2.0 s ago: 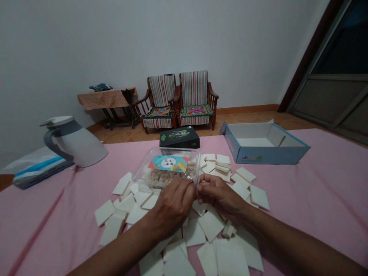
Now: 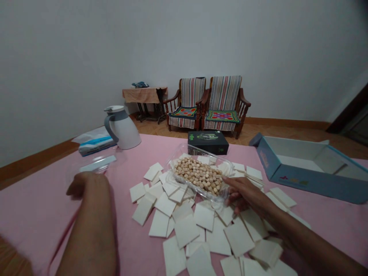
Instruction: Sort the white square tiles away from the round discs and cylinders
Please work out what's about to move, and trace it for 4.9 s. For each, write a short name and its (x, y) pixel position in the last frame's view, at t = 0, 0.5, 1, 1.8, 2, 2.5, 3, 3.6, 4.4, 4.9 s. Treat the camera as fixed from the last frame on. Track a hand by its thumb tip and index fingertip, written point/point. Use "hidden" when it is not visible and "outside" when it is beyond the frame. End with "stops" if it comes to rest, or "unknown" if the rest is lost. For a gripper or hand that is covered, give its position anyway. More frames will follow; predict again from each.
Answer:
clear plastic container: (200, 175) (198, 176) (206, 160) (204, 166) (202, 160) (202, 158) (216, 163) (205, 172) (221, 157) (158, 136)
bunch of small wooden cylinders: (198, 175) (197, 175) (206, 159) (204, 173) (204, 178) (205, 185) (210, 197) stops
right hand: (219, 176)/(223, 185) (220, 183)/(221, 183) (230, 170)/(228, 157) (232, 170)/(228, 158) (231, 171)/(230, 154) (231, 173)/(226, 157) (248, 180)/(246, 159) (242, 190)/(242, 165) (248, 175)/(247, 160) (244, 179)/(244, 166)

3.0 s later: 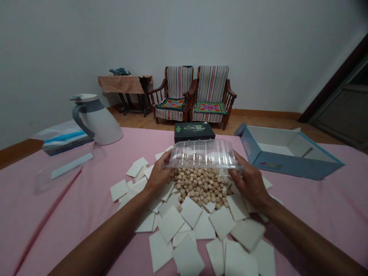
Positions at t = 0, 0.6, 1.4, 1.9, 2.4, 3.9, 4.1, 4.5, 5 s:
clear plastic container: (202, 155) (190, 165) (207, 149) (143, 130) (88, 159) (54, 166) stops
left hand: (180, 166)/(179, 149) (169, 173)/(169, 155) (175, 163)/(175, 157) (116, 148)/(116, 145) (52, 168)/(46, 168) unknown
right hand: (231, 169)/(230, 150) (226, 179)/(225, 155) (231, 165)/(231, 150) (227, 169)/(228, 156) (225, 171)/(222, 162) (224, 173)/(220, 166) (225, 172)/(220, 166) (221, 163)/(216, 156) (209, 127)/(206, 132)

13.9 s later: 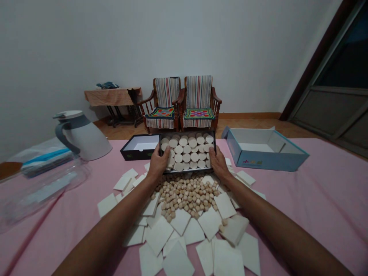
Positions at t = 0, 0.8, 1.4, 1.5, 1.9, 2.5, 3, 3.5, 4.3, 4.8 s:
black box base: (187, 152) (187, 155) (188, 149) (188, 147) (188, 145) (189, 147) (189, 150) (191, 148) (193, 146) (193, 145)
bunch of round wooden discs: (187, 152) (188, 158) (188, 158) (188, 161) (189, 173) (191, 178) (193, 184) (194, 189) (191, 198) (193, 194)
left hand: (170, 146)/(167, 144) (165, 146)/(164, 143) (163, 146)/(164, 142) (164, 146)/(164, 143) (165, 147)/(164, 142) (164, 152)/(161, 143) (161, 157)/(159, 143) (165, 158)/(156, 136) (165, 152)/(169, 155) (168, 153)/(172, 154)
right hand: (211, 147)/(208, 145) (207, 151)/(208, 146) (208, 150)/(208, 143) (208, 150)/(208, 144) (207, 154)/(209, 145) (212, 152)/(210, 144) (214, 157)/(213, 145) (217, 153)/(216, 144) (219, 152)/(222, 144) (219, 151)/(222, 145)

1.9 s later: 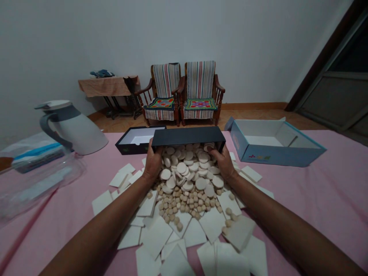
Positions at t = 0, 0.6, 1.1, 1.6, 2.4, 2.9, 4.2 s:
black box base: (188, 140) (189, 142) (189, 145) (191, 144) (194, 141) (193, 140) (196, 125)
bunch of round wooden discs: (189, 170) (191, 176) (193, 184) (195, 191) (191, 198) (192, 194) (192, 194)
left hand: (162, 141)/(161, 136) (161, 147)/(158, 137) (156, 153)/(154, 137) (161, 156)/(151, 129) (163, 147)/(167, 149) (166, 147)/(171, 149) (161, 145)/(174, 150)
right hand: (209, 148)/(211, 139) (215, 147)/(213, 138) (217, 153)/(216, 139) (221, 148)/(220, 138) (224, 148)/(227, 139) (224, 146)/(227, 140) (214, 117)/(217, 117)

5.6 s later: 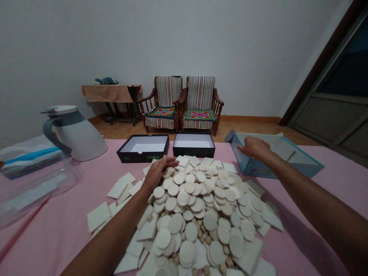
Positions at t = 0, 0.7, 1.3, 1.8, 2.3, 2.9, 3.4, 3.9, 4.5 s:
black box lid with green print: (144, 147) (144, 147) (144, 147) (144, 148) (153, 145) stops
light blue cardboard box: (273, 156) (247, 141) (246, 149) stops
bunch of round wooden discs: (201, 209) (201, 209) (201, 209) (201, 209) (201, 209) (207, 216) (186, 210) (187, 224) (191, 216)
left hand: (168, 155)/(176, 159) (167, 155)/(175, 159) (170, 157)/(176, 160) (165, 151)/(162, 151) (174, 151)/(173, 154) (198, 253)/(211, 203) (173, 197)/(178, 180) (164, 230)/(171, 194) outside
right hand: (238, 147)/(245, 146) (220, 145)/(223, 143) (218, 152)/(219, 149) (221, 155)/(221, 152) (216, 155)/(218, 152) (225, 254)/(219, 198) (190, 207)/(187, 177) (226, 206)/(222, 185) outside/(215, 273)

